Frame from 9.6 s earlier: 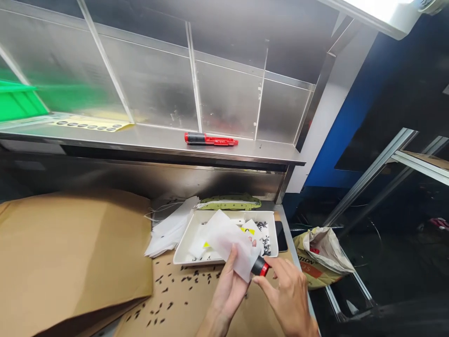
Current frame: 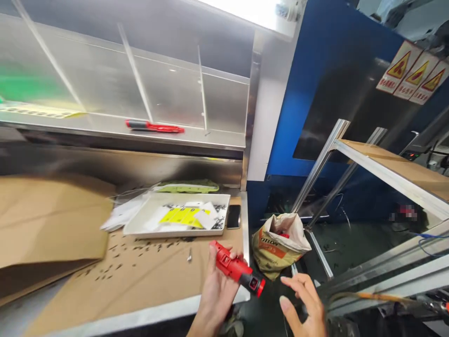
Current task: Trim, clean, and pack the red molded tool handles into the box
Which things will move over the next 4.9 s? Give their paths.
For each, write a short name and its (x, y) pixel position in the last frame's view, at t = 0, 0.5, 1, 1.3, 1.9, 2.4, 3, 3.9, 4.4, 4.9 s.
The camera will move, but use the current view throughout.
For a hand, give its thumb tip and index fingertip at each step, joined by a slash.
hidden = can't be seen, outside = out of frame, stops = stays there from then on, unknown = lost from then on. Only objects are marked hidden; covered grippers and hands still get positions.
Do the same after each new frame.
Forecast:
red and black tool handle: (237, 269) (153, 302) (115, 270) (110, 247) (73, 235) (121, 229) (126, 219) (102, 214) (94, 212) (96, 213)
metal nail clippers: (189, 255) (189, 255) (189, 255) (189, 255) hidden hidden hidden (146, 257) (140, 260) (134, 264)
left hand: (216, 248)/(228, 249) (129, 288)/(156, 282) (101, 274)/(126, 263) (99, 255)/(120, 244) (33, 260)/(92, 248) (105, 233)/(115, 224) (139, 225)/(147, 216) (128, 222)/(150, 214) (132, 220)/(150, 214) (135, 219)/(154, 216)
right hand: (280, 299)/(278, 277) (197, 320)/(197, 322) (157, 282)/(161, 283) (152, 260)/(157, 263) (141, 247)/(143, 251) (158, 235)/(157, 247) (161, 235)/(163, 237) (143, 257)/(150, 243) unknown

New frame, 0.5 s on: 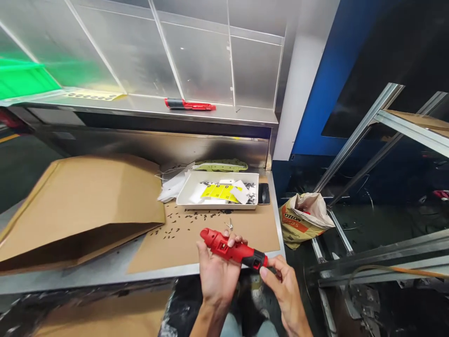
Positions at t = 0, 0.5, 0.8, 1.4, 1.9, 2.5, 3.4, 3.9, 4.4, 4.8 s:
red and black tool handle: (234, 250) (192, 226) (182, 207) (156, 196) (182, 195) (186, 186) (172, 180) (168, 178) (169, 179) (173, 180)
metal nail clippers: (230, 226) (230, 226) (230, 226) hidden hidden hidden (210, 220) (207, 223) (203, 225) (207, 227)
left hand: (201, 241)/(224, 237) (174, 229)/(192, 222) (168, 215)/(183, 208) (133, 213)/(167, 208) (166, 199)/(173, 192) (193, 193)/(194, 187) (187, 189)/(199, 185) (192, 187)/(200, 185) (194, 187)/(203, 186) (197, 190)/(205, 186)
right hand: (261, 268)/(257, 270) (220, 238)/(220, 240) (211, 221)/(213, 224) (199, 211)/(200, 215) (210, 202)/(211, 212) (212, 202)/(210, 205) (208, 218)/(212, 207) unknown

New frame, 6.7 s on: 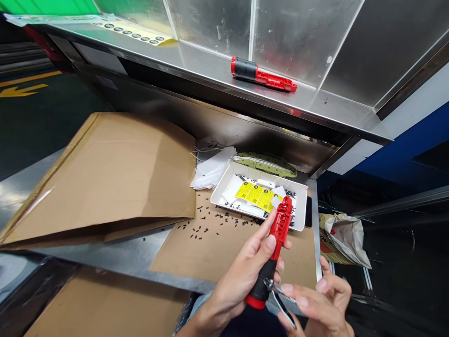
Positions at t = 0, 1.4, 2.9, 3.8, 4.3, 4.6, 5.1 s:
red and black tool handle: (272, 253) (272, 249) (238, 239) (252, 253) (252, 250) stops
metal nail clippers: (279, 298) hidden (274, 241) stops
white wiping cloth: (278, 196) (278, 196) (291, 208) (271, 224) (277, 226) (263, 248) (263, 249)
left hand: (278, 232)/(273, 212) (280, 228)/(277, 211) (236, 240)/(244, 235) (233, 237)/(255, 230) (231, 230)/(258, 232) (232, 230)/(260, 235) (239, 229)/(252, 257)

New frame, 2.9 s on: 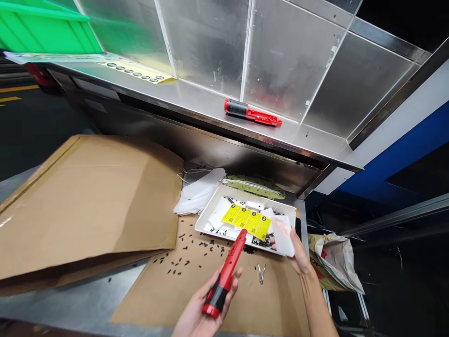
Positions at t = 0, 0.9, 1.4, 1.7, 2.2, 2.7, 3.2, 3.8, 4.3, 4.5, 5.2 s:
red and black tool handle: (226, 273) (241, 290) (240, 286) (238, 284) (241, 284) (243, 282) (242, 280) (244, 278) (245, 279) (241, 284) (251, 275)
white wiping cloth: (281, 233) (262, 262) (271, 262) (256, 289) (257, 290) (261, 285) (268, 272) (268, 275) (288, 245) (275, 263) (302, 228)
left hand: (224, 275)/(233, 267) (221, 272)/(245, 261) (219, 264)/(247, 263) (219, 263)/(249, 267) (227, 262)/(241, 295) (231, 263)/(236, 306) (229, 263)/(241, 298) (229, 265)/(243, 292) (229, 263)/(247, 286) (231, 261)/(247, 287) (234, 267)/(254, 257)
right hand: (291, 231)/(275, 222) (261, 271)/(255, 250) (269, 276)/(260, 256) (266, 278)/(258, 256) (268, 279)/(258, 261) (269, 283)/(257, 267) (270, 280)/(258, 268) (271, 280)/(256, 267) (273, 264)/(266, 246) (265, 274)/(260, 249) (280, 252)/(277, 232)

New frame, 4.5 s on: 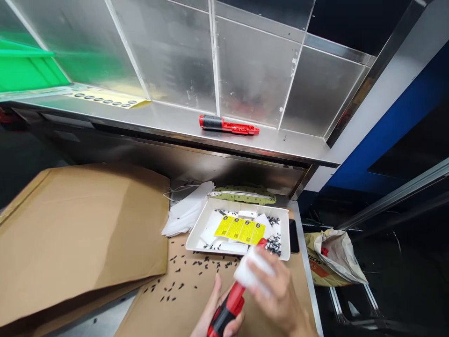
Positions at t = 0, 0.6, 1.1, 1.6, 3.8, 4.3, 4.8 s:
red and black tool handle: (234, 298) (244, 286) (240, 287) (244, 271) hidden hidden (237, 292)
white wiping cloth: (253, 269) (276, 234) (270, 262) (269, 277) (298, 241) (278, 239) (263, 259)
left hand: (221, 275)/(241, 299) (224, 281)/(248, 267) (241, 305)/(241, 270) (241, 295)/(238, 253) unknown
right hand: (255, 282)/(249, 258) (270, 256)/(264, 238) (268, 281)/(259, 262) (278, 278)/(266, 257) (291, 257)/(287, 239) (276, 263)/(266, 247) (268, 265)/(260, 249)

